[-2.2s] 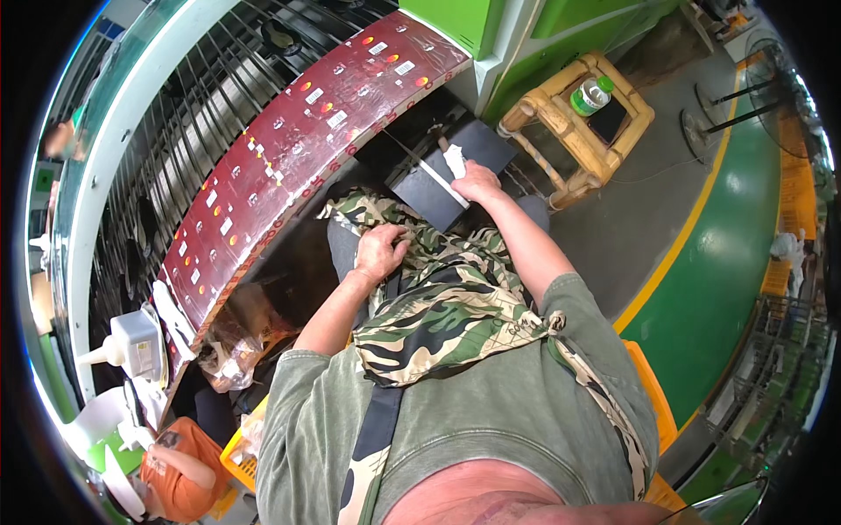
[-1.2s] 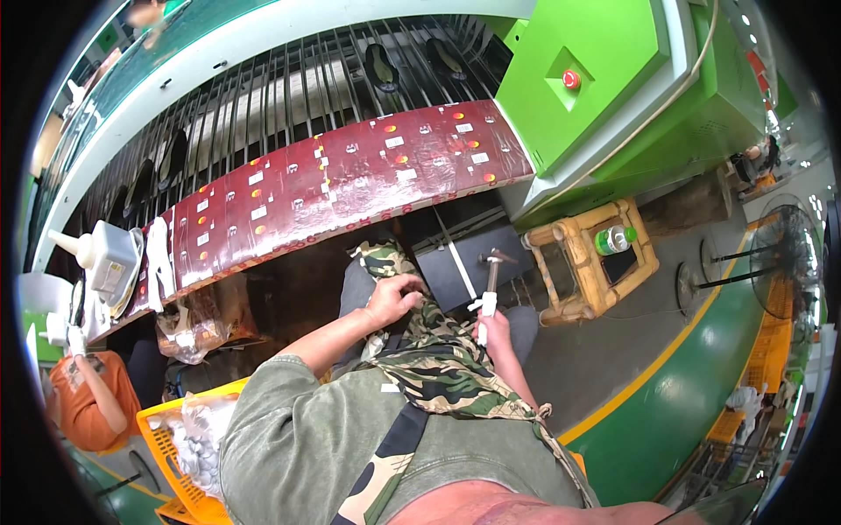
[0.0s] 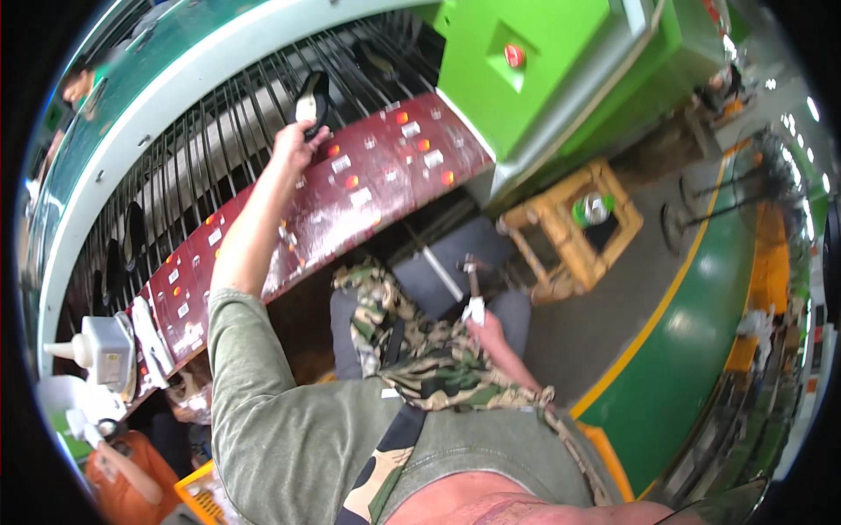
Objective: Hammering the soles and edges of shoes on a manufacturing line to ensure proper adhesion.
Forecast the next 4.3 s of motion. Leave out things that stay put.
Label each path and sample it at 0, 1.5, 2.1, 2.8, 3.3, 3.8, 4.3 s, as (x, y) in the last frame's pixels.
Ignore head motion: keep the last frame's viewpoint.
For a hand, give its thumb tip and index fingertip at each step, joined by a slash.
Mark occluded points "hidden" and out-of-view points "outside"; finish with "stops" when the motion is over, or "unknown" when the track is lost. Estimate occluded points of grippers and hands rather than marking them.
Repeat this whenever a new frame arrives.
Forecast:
hammer with white-wrapped handle: (474, 289) (516, 235) (488, 238) (512, 230) (492, 240) (467, 248) (456, 269)
black shoe with pale underside: (313, 104) (444, 250) (440, 247) (437, 236) (421, 317) stops
left hand: (312, 118)/(312, 119) (449, 237)/(445, 218) (450, 236)/(446, 217) (442, 240)/(434, 213) (426, 306)/(427, 310) stops
right hand: (467, 320)/(469, 317) (518, 276)/(521, 257) (505, 284)/(510, 263) (500, 280)/(504, 259) (490, 274)/(491, 271) (478, 287)/(483, 280) (465, 305)/(471, 296)

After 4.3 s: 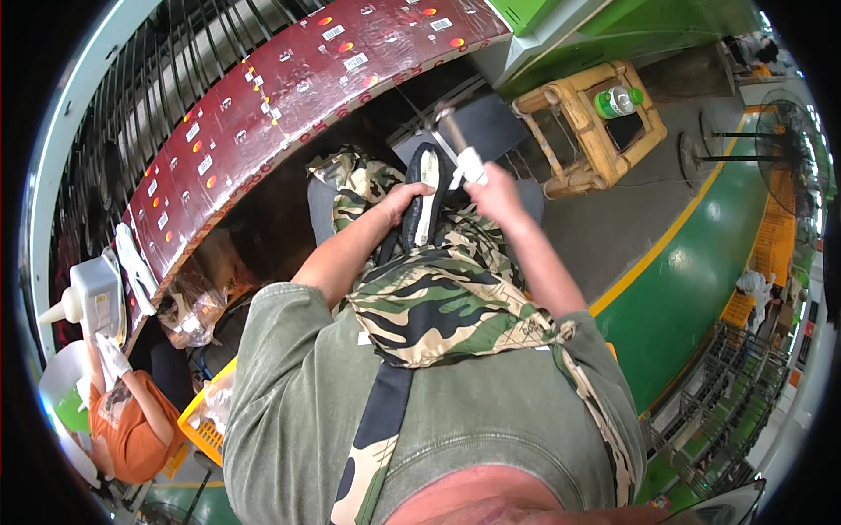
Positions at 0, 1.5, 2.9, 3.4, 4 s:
hammer with white-wrapped handle: (459, 144) (507, 136) (478, 164) (477, 155) (455, 163)
black shoe with pale underside: (423, 194) (424, 193) (395, 152) (401, 169) (399, 171)
left hand: (430, 187)/(434, 192) (431, 186)/(434, 192) (364, 168)/(359, 159) (373, 196)/(369, 193) (376, 201)/(371, 199)
right hand: (469, 185)/(476, 175) (486, 164)/(489, 152) (476, 201)/(479, 197) (475, 190)/(484, 185) (461, 207)/(473, 200)

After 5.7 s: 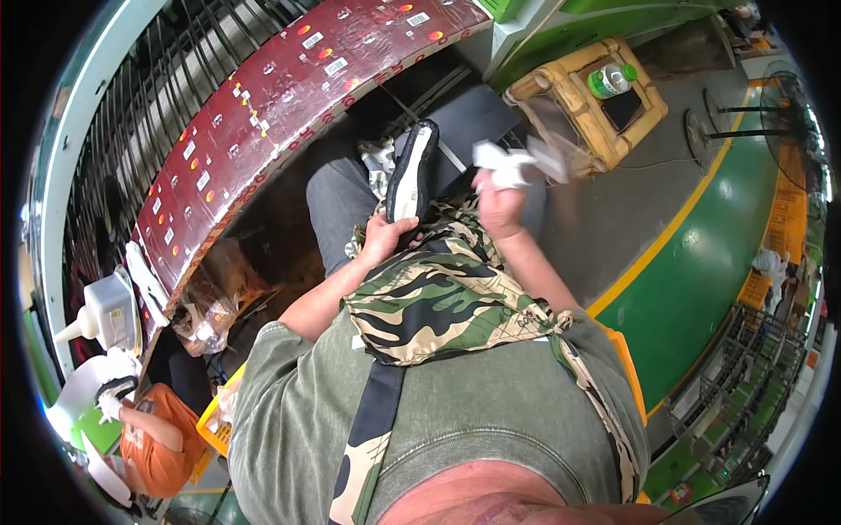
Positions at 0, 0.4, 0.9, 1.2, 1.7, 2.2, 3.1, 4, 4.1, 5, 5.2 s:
hammer with white-wrapped handle: (523, 157) (589, 136) (526, 124) (449, 125) (472, 123) (516, 113) (453, 156) (494, 159) (494, 158) (498, 163) (490, 159)
black shoe with pale underside: (413, 173) (412, 175) (408, 174) (404, 176) (398, 173) (400, 175) (398, 173) (405, 183) (387, 162) (197, 66) (189, 71)
left hand: (414, 220)/(412, 214) (413, 221)/(411, 219) (413, 221)/(410, 219) (412, 220)/(405, 215) (406, 216)/(398, 211) (407, 219)/(399, 212) (407, 218)/(399, 210) (385, 229)/(402, 224) (363, 218)/(384, 207) (199, 71)/(206, 78) (189, 79)/(184, 94)
right hand: (484, 171)/(485, 169) (499, 147)/(506, 139) (476, 161)/(483, 149) (460, 173)/(474, 166) (472, 176)/(481, 168) (492, 172)/(492, 170) (462, 202)/(469, 199) (477, 192)/(480, 189) stops

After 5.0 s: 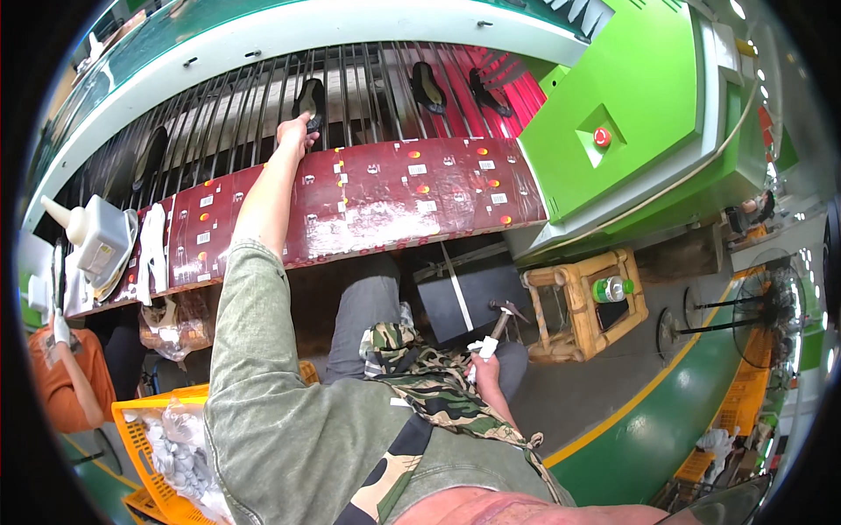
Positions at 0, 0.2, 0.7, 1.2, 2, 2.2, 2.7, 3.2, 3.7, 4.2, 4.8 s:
hammer with white-wrapped handle: (498, 329) (493, 324) (490, 327) (488, 328) (490, 321) (488, 321) (533, 290) (537, 285) (512, 285) (548, 279) (554, 276)
black shoe with pale underside: (427, 88) (427, 88) (427, 88) (418, 93) (473, 305) (474, 291) (483, 279) stops
left hand: (308, 111)/(308, 122) (297, 111)/(283, 120) (413, 96)/(405, 107) (408, 99)/(410, 100) (419, 276)/(416, 278) (441, 271)/(435, 264) (482, 267)/(484, 252) (487, 266)/(488, 253) stops
right hand: (472, 353)/(475, 351) (469, 349)/(471, 349) (466, 350)/(468, 349) (464, 351)/(466, 349) (466, 344)/(468, 342) (465, 348)/(467, 342) (517, 327)/(520, 325) (512, 323)/(523, 309) (508, 324)/(520, 310) (522, 322)/(533, 306) (524, 318)/(531, 306)

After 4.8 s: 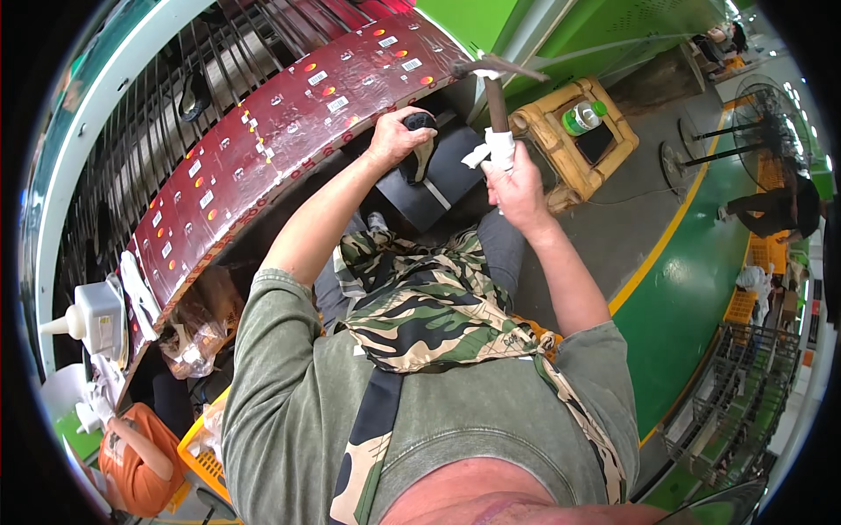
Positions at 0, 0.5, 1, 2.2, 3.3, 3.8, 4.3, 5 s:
hammer with white-wrapped handle: (498, 115) (482, 125) (463, 180) (446, 185) (433, 181) (586, 127) (648, 74) (473, 188)
black shoe with pale underside: (419, 146) (419, 146) (411, 180) (411, 230) (412, 229) (411, 231) (407, 231) (388, 193)
left hand: (433, 133)/(430, 120) (432, 134)/(426, 120) (413, 182)/(415, 167) (419, 223)/(422, 227) (420, 224)/(423, 228) (418, 225)/(422, 230) (416, 225)/(420, 229) (373, 191)/(370, 179)
right hand: (483, 171)/(486, 157) (480, 171)/(485, 159) (469, 208)/(480, 199) (461, 207)/(464, 197) (462, 190)/(469, 179) (516, 136)/(521, 127) (560, 95)/(565, 94) (469, 226)/(475, 223)

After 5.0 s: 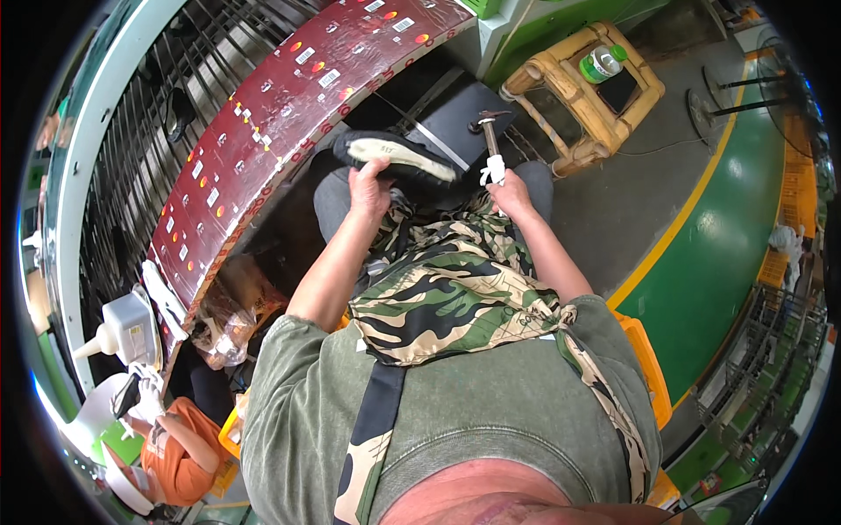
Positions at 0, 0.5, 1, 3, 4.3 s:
hammer with white-wrapped handle: (491, 144) (469, 154) (458, 145) (577, 160) (459, 156)
black shoe with pale underside: (399, 159) (392, 167) (409, 186) (415, 181) (403, 178)
left hand: (383, 159)/(379, 147) (367, 189)/(366, 179) (403, 220)/(406, 218) (419, 224)/(415, 220) (415, 220)/(414, 216)
right hand: (490, 185)/(497, 181) (478, 191)/(489, 182) (480, 183)/(489, 173) (500, 151)/(503, 143) (469, 199)/(474, 191)

